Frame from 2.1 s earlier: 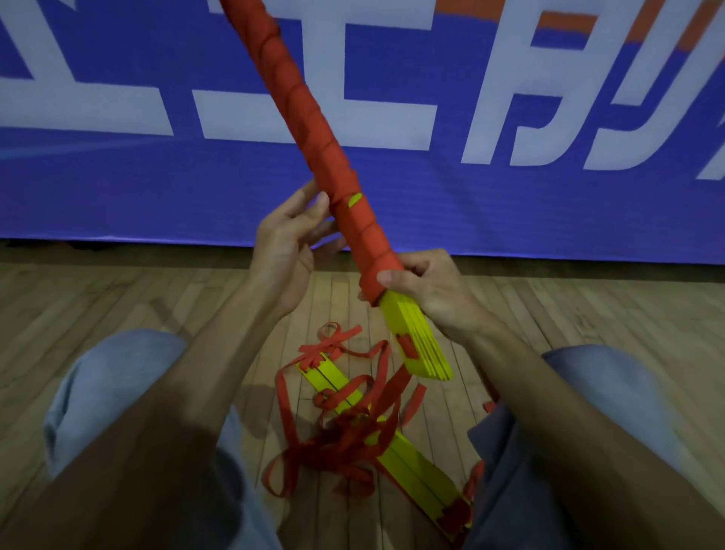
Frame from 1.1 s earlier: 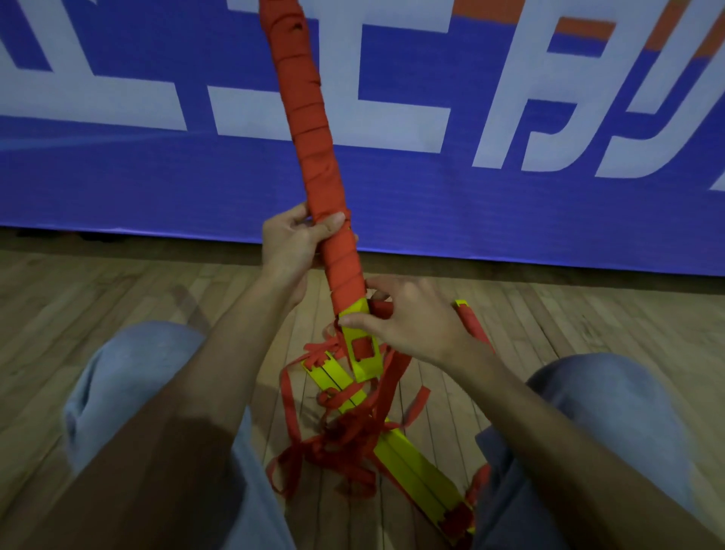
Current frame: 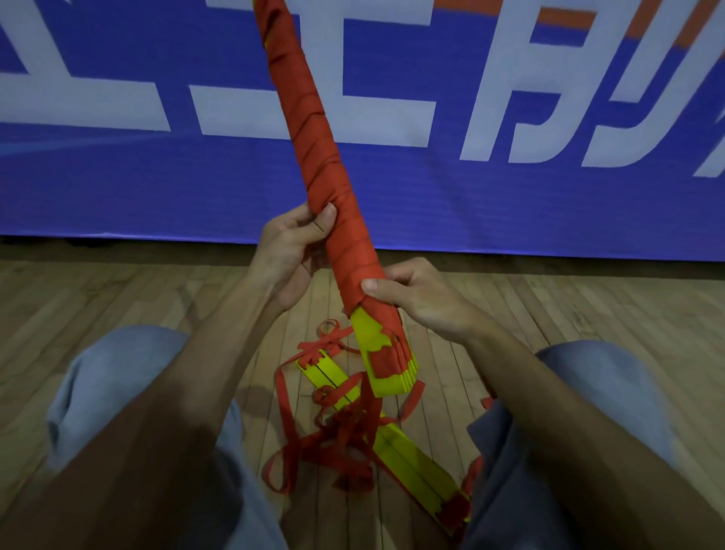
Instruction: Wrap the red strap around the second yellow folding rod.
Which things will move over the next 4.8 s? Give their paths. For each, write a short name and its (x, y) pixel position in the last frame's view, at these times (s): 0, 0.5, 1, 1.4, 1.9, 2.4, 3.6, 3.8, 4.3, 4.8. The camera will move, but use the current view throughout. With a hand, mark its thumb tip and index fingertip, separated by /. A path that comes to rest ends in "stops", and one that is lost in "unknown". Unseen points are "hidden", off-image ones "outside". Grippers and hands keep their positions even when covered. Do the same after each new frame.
yellow folding rod wrapped in red strap: (328, 187) (317, 180) (336, 198) (328, 175) (330, 194) (309, 191) (326, 179) (314, 172) (312, 191) (336, 157)
left hand: (337, 211)/(347, 207) (344, 217)/(334, 206) (340, 217)/(339, 206) (338, 196)/(353, 186) (341, 212)/(350, 205) (339, 219)/(329, 206) (355, 225)/(346, 199) (330, 212)/(324, 187) (339, 216)/(321, 208) (346, 208)/(359, 208)
right hand: (353, 285)/(353, 298) (351, 291)/(351, 289) (365, 295)/(365, 296) (381, 296)/(334, 303) (374, 293)/(353, 301) (336, 296)/(363, 309) (356, 286)/(338, 294) (358, 276)/(365, 304) (337, 322)/(361, 307) (369, 301)/(346, 288)

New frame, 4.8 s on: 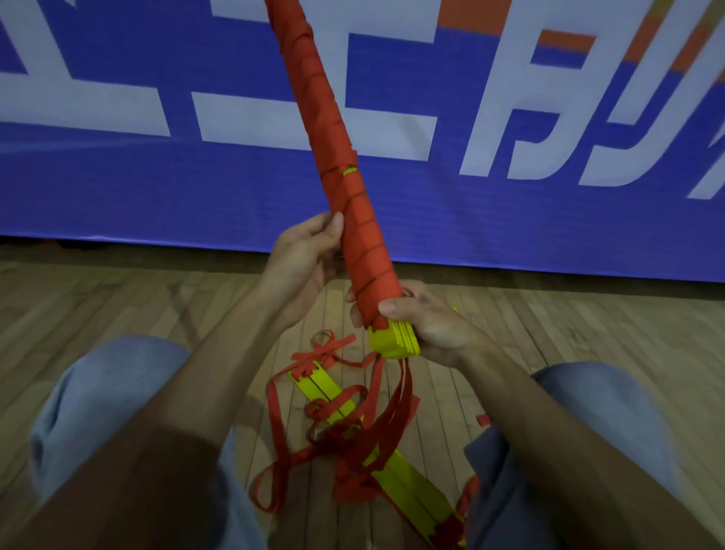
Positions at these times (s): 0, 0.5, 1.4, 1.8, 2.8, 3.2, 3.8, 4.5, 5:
yellow folding rod wrapped in red strap: (339, 170) (343, 204) (328, 187) (319, 200) (353, 207) (376, 252) (347, 339) (376, 346) (418, 354)
left hand: (347, 222)/(360, 221) (361, 252)/(357, 232) (342, 212)/(334, 203) (348, 231)/(348, 222) (333, 260)/(349, 205) (350, 265)/(362, 249) (368, 266)/(360, 265) (386, 275)/(400, 285) (413, 287)/(428, 301)
right hand: (370, 320)/(345, 303) (356, 329)/(355, 331) (361, 310)/(361, 306) (358, 309)/(351, 314) (380, 290)/(384, 308) (418, 229)/(386, 280) (422, 241)/(421, 255) (427, 223)/(399, 253) (434, 224)/(465, 248)

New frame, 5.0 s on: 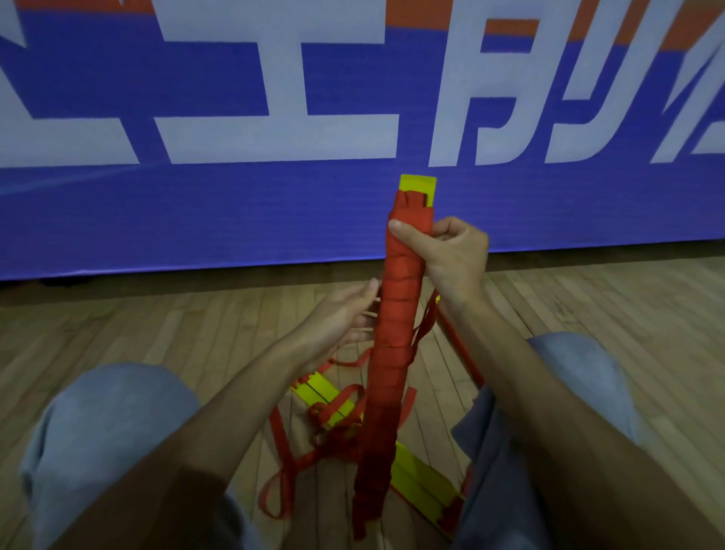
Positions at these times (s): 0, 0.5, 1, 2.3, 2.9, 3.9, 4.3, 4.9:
yellow folding rod wrapped in red strap: (392, 346) (365, 357) (359, 331) (365, 329) (376, 322) (377, 313) (379, 323) (382, 326)
left hand: (380, 283)/(398, 294) (400, 328)/(379, 294) (386, 303)/(378, 258) (387, 303)/(373, 273) (375, 288)/(387, 270) (391, 304)/(386, 272) (380, 290)/(403, 289) (422, 333)/(386, 292)
right hand: (391, 221)/(423, 240) (386, 223)/(419, 255) (396, 225)/(403, 225) (390, 219)/(408, 234) (387, 231)/(396, 240) (404, 215)/(404, 231) (404, 222)/(406, 233) (403, 218)/(408, 241)

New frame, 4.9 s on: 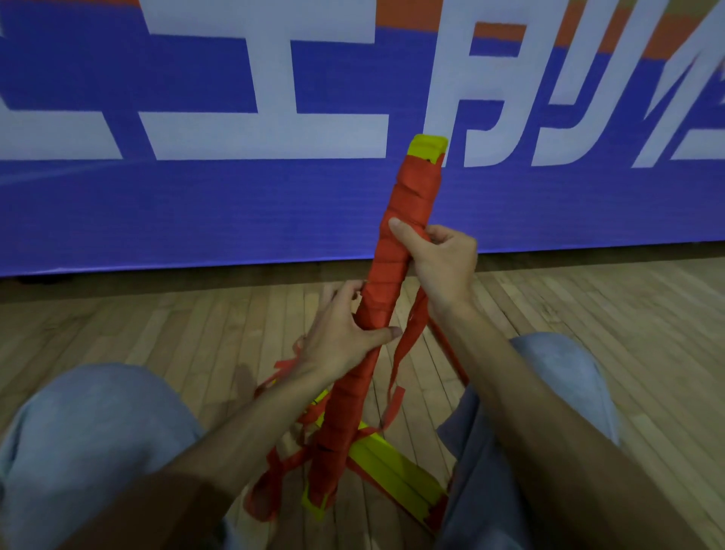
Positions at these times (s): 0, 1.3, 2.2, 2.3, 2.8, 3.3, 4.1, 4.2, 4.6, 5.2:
yellow folding rod wrapped in red strap: (369, 325) (375, 314) (367, 291) (369, 293) (390, 305) (377, 313) (376, 302) (376, 302) (376, 295) (360, 293)
left hand: (409, 333)/(373, 292) (374, 297)/(384, 282) (378, 300)/(378, 277) (377, 302)/(383, 281) (386, 298)/(385, 280) (402, 332)/(375, 282) (382, 315)/(399, 290) (389, 310)/(398, 293) (399, 323)/(371, 279) (378, 300)/(366, 266)
right hand: (391, 218)/(396, 240) (382, 227)/(409, 238) (385, 219)/(387, 221) (386, 219)/(385, 236) (388, 208)/(403, 239) (383, 216)/(406, 255) (388, 225)/(389, 230) (380, 232)/(391, 233) (379, 226)/(400, 241) (387, 221)/(386, 221)

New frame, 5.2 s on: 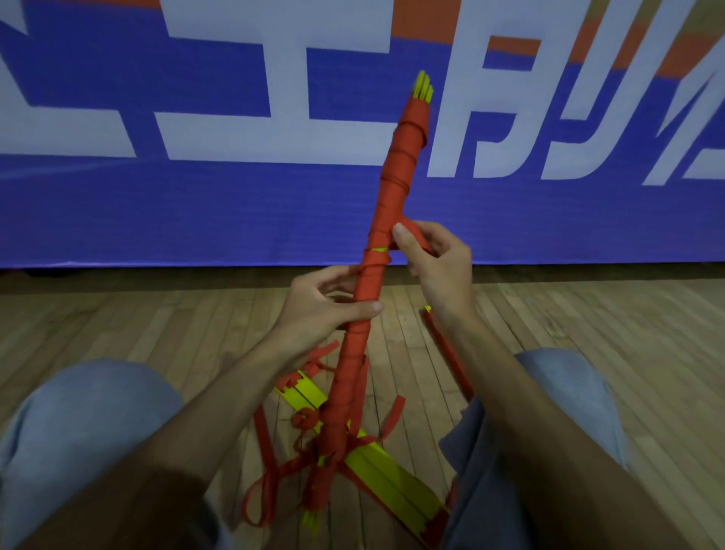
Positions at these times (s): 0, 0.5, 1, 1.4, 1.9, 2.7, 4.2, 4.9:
yellow folding rod wrapped in red strap: (366, 301) (378, 304) (356, 308) (349, 302) (355, 311) (389, 290) (375, 311) (443, 331)
left hand: (384, 308)/(373, 274) (384, 304)/(393, 287) (368, 311)/(363, 298) (358, 297)/(355, 286) (363, 303)/(367, 292) (398, 319)/(377, 297) (380, 298)/(382, 279) (445, 314)/(438, 291)
right hand: (396, 229)/(395, 229) (391, 238)/(401, 248) (382, 240)/(383, 259) (389, 252)/(382, 254) (389, 246)/(371, 243) (379, 260)/(389, 247) (393, 257)/(397, 255) (445, 300)/(445, 288)

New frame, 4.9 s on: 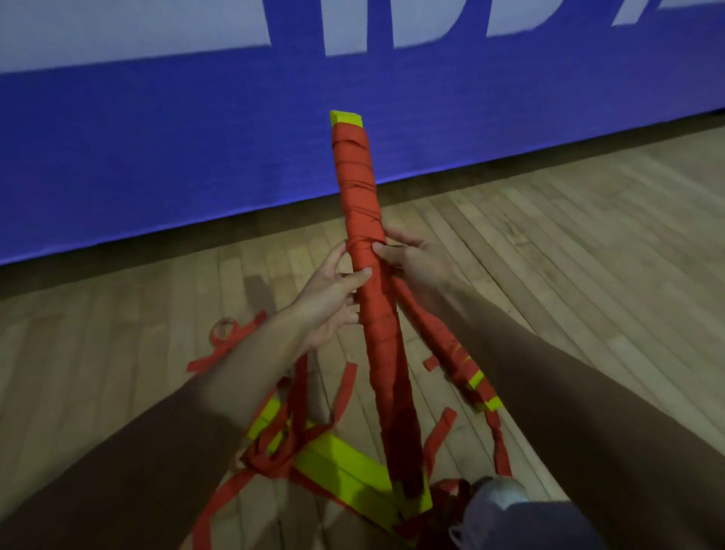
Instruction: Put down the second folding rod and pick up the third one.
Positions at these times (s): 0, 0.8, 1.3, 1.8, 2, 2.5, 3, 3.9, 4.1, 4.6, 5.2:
yellow folding rod wrapped in red strap: (377, 295) (406, 343) stops
yellow folding rod with loose red strap: (328, 459) (328, 459) (328, 459) (328, 459) (296, 447) (297, 452) (222, 414) (196, 453) (143, 448) (32, 452) (95, 437)
left hand: (374, 273)/(360, 239) (379, 337)/(384, 317) (292, 376)/(302, 368) (195, 429)/(205, 424) (196, 417)/(190, 410) (199, 387)/(204, 384) (141, 305)/(133, 269) (132, 306)/(111, 268) (61, 261)/(43, 220) (51, 245)/(41, 224) (76, 262)/(84, 237)
right hand: (372, 249)/(371, 230) (394, 313)/(398, 312) (373, 361)/(383, 352) (289, 406)/(293, 399) (254, 400)/(253, 381) (235, 387)/(234, 384) (141, 296)/(150, 276) (96, 255)/(133, 260) (42, 182)/(71, 196) outside/(85, 226) (131, 271)/(136, 240)

